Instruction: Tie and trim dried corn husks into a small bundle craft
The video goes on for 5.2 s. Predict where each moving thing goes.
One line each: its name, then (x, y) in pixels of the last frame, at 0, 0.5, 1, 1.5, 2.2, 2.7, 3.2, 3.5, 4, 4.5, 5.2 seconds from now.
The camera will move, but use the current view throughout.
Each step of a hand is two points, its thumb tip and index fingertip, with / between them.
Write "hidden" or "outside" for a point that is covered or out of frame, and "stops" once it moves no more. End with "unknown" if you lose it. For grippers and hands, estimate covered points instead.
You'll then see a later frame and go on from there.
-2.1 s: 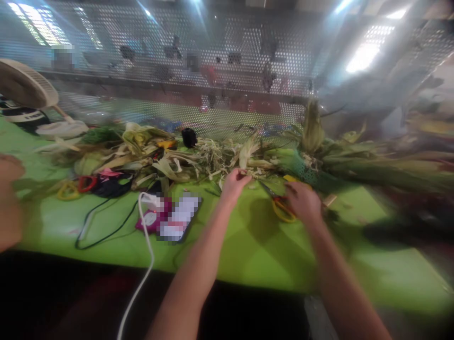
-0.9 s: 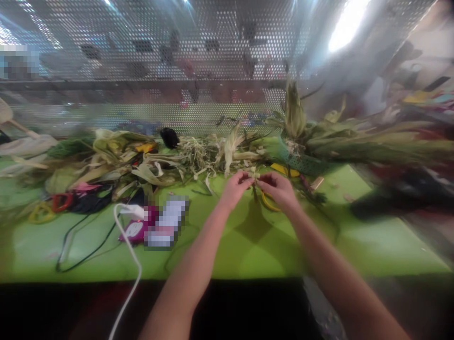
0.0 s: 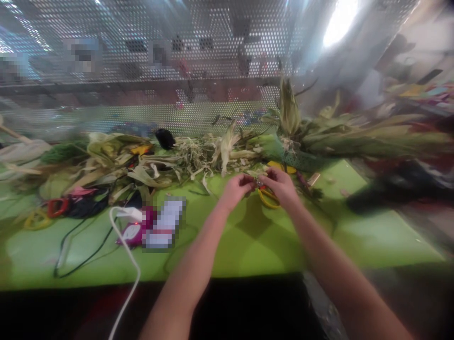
right hand: (250, 175)/(253, 177) (252, 173)/(258, 180) (245, 182)/(249, 181) (246, 182)/(248, 182) (250, 181)/(251, 182) (249, 176)/(250, 177) (249, 181)/(251, 182) (247, 180)/(250, 179) (245, 180)/(248, 178) (242, 184)/(247, 182) (248, 177)/(251, 178)

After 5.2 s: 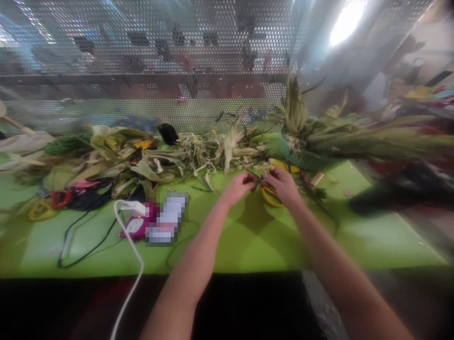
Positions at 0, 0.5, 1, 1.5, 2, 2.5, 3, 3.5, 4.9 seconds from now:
left hand: (249, 183)/(247, 181) (249, 181)/(245, 181) (245, 181)/(243, 178) (247, 184)/(248, 184) (250, 184)/(247, 184) (249, 184)/(245, 182) (249, 185)/(244, 183) (248, 184)/(243, 183) (243, 174)/(242, 176)
right hand: (253, 175)/(255, 176) (252, 177)/(254, 177) (250, 182)/(252, 183) (250, 178)/(254, 181) (251, 176)/(255, 179) (249, 181)/(253, 182) (248, 182)/(253, 183) (247, 183)/(252, 183) (248, 190)/(249, 190)

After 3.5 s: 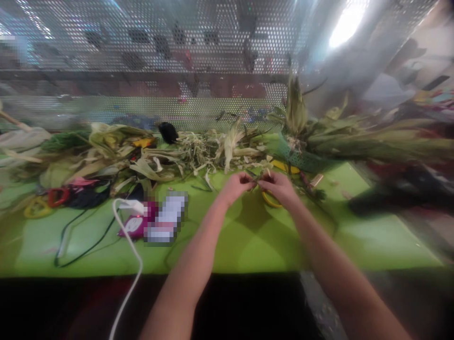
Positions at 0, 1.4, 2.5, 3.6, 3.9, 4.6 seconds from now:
left hand: (248, 185)/(243, 184) (244, 174)/(242, 177) (249, 178)/(247, 178) (249, 182)/(247, 176) (246, 180)/(243, 176) (253, 182)/(251, 180)
right hand: (248, 183)/(252, 183) (248, 190)/(249, 191) (248, 179)/(249, 178) (252, 176)/(252, 174) (246, 187)/(248, 185) (253, 175)/(254, 176)

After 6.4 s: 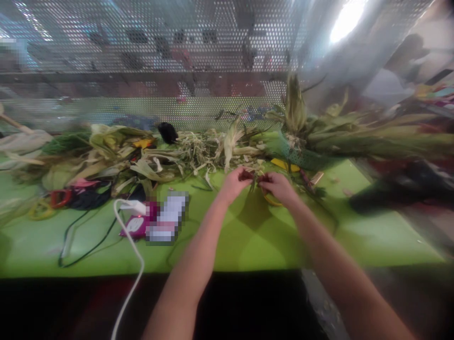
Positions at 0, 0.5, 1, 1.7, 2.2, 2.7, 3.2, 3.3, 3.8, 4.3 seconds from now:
left hand: (244, 181)/(243, 173) (248, 184)/(247, 174) (246, 185)/(248, 174) (244, 182)/(243, 172) (246, 175)/(244, 175) stops

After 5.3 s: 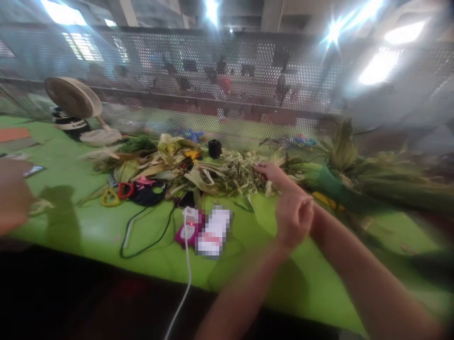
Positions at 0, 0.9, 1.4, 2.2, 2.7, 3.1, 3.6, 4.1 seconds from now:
small knotted corn husk strip bundle: (308, 199) (302, 194) (277, 186) hidden hidden hidden hidden hidden
large pale dried corn husk: (279, 159) (274, 164) (278, 157) (323, 177) (323, 180) (327, 179) (313, 174) (318, 169)
left hand: (302, 204)/(305, 200) (297, 202)/(299, 197) (271, 189)/(270, 187) (282, 202)/(280, 203) (277, 201)/(277, 201) (304, 205)/(301, 211) (294, 201)/(290, 205) (294, 195)/(282, 203)
right hand: (243, 167)/(246, 172) (259, 182)/(266, 179) (273, 179)/(280, 172) (316, 190)/(319, 182) (303, 196)/(302, 191) (323, 191)/(320, 186) (306, 196)/(303, 192) (316, 189)/(308, 192)

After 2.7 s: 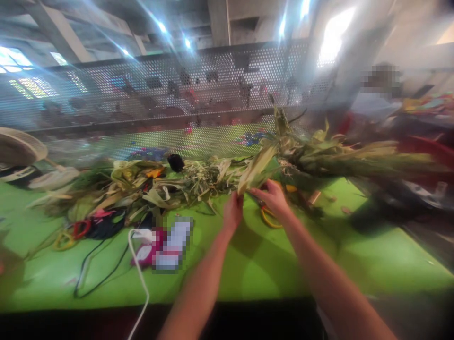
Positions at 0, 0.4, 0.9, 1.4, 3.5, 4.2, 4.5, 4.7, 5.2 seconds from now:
large pale dried corn husk: (255, 170) (255, 169) (243, 168) (243, 163) (239, 166) (227, 163) (251, 169) (256, 172) (254, 175)
greenish corn husk leaf: hidden hidden (266, 174) (266, 175) (266, 173) (266, 176) (272, 174) (276, 171) (279, 173)
left hand: (232, 197)/(233, 198) (246, 197)/(249, 202) (241, 194)/(242, 198) (233, 190)/(231, 199) unknown
right hand: (241, 189)/(243, 185) (257, 180)/(256, 176) (242, 189)/(242, 185) (250, 180)/(248, 184) (246, 186)/(247, 189) (244, 188)/(244, 186) (251, 182)/(252, 181) (253, 181)/(258, 182) (256, 183)/(263, 187)

